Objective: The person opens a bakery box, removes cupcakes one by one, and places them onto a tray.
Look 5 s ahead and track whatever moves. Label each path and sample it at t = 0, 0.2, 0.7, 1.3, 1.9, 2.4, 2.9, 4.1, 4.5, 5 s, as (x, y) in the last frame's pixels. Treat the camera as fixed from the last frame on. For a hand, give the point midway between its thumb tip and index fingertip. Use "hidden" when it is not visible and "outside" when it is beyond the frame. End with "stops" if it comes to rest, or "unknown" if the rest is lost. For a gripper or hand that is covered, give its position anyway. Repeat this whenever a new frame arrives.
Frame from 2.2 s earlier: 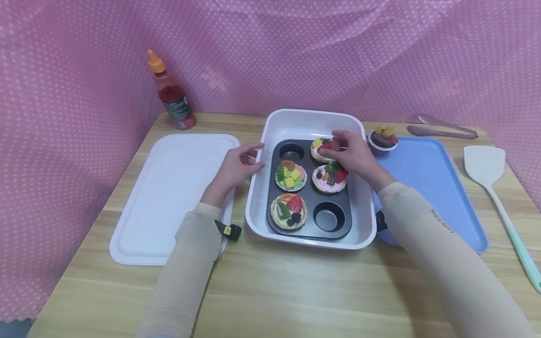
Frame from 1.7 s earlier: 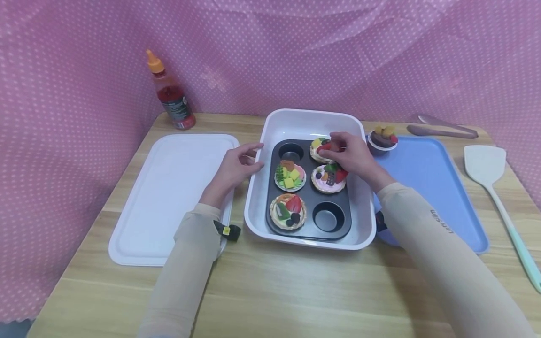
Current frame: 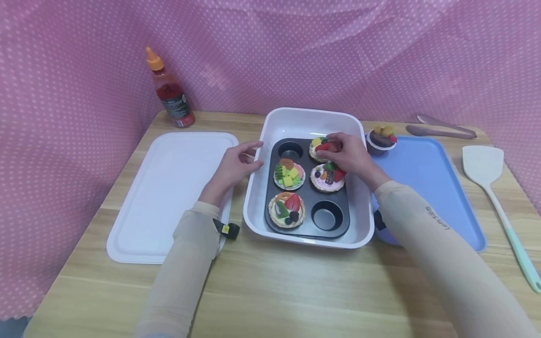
cream cupcake with strawberry and yellow fruit: (323, 149) (323, 149) (323, 149) (324, 149) (324, 150) (325, 147) (326, 147) (327, 143) (340, 137) (364, 132)
right hand: (318, 145) (319, 146) (318, 146) (317, 149) (317, 149) (321, 141) (321, 142) (322, 137) (335, 131) (360, 124)

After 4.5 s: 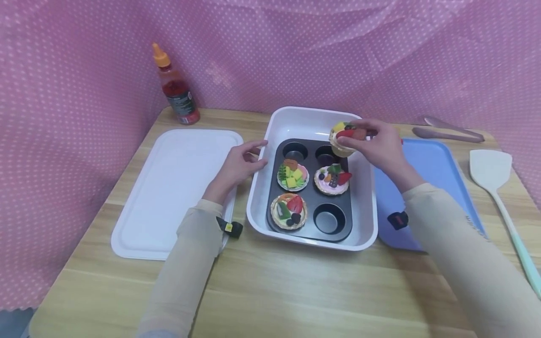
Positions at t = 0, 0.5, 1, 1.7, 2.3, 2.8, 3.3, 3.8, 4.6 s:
cream cupcake with strawberry and yellow fruit: (346, 138) (371, 133) (405, 131) (431, 139) (422, 145) stops
right hand: (341, 132) (367, 126) (404, 122) (430, 132) (421, 137) (419, 138) (422, 138) (424, 133) (421, 106)

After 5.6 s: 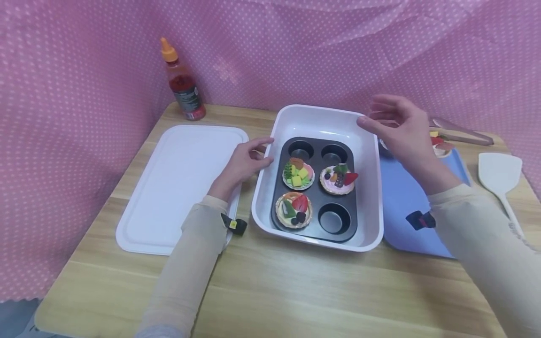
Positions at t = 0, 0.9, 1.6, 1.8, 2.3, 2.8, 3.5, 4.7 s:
right hand: (362, 110) (314, 121) (308, 126) (309, 127) (313, 138) (307, 154) (299, 161) (293, 168)

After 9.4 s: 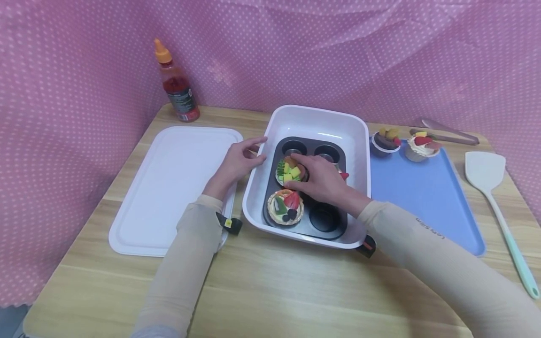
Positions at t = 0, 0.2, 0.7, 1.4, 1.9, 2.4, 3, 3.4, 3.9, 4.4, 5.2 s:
cupcake with green and yellow fruit: (291, 172) (291, 168) (292, 167) (298, 159) (307, 157) (327, 153) (355, 147) (381, 141) (398, 143) (399, 156) (393, 168)
right hand: (283, 169) (282, 167) (283, 166) (292, 158) (303, 155) (324, 151) (351, 146) (377, 138) (395, 138) (395, 150) (389, 164)

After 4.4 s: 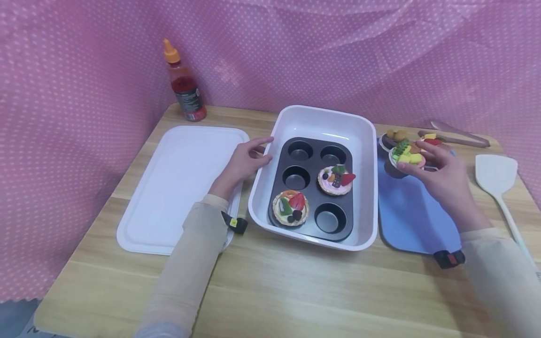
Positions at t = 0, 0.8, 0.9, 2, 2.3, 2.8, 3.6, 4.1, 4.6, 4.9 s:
cupcake with green and yellow fruit: (407, 158) (400, 171) stops
right hand: (404, 152) (397, 166) (397, 167) (396, 166) (397, 166) (408, 158) (403, 148) (377, 148) (356, 151) (344, 154)

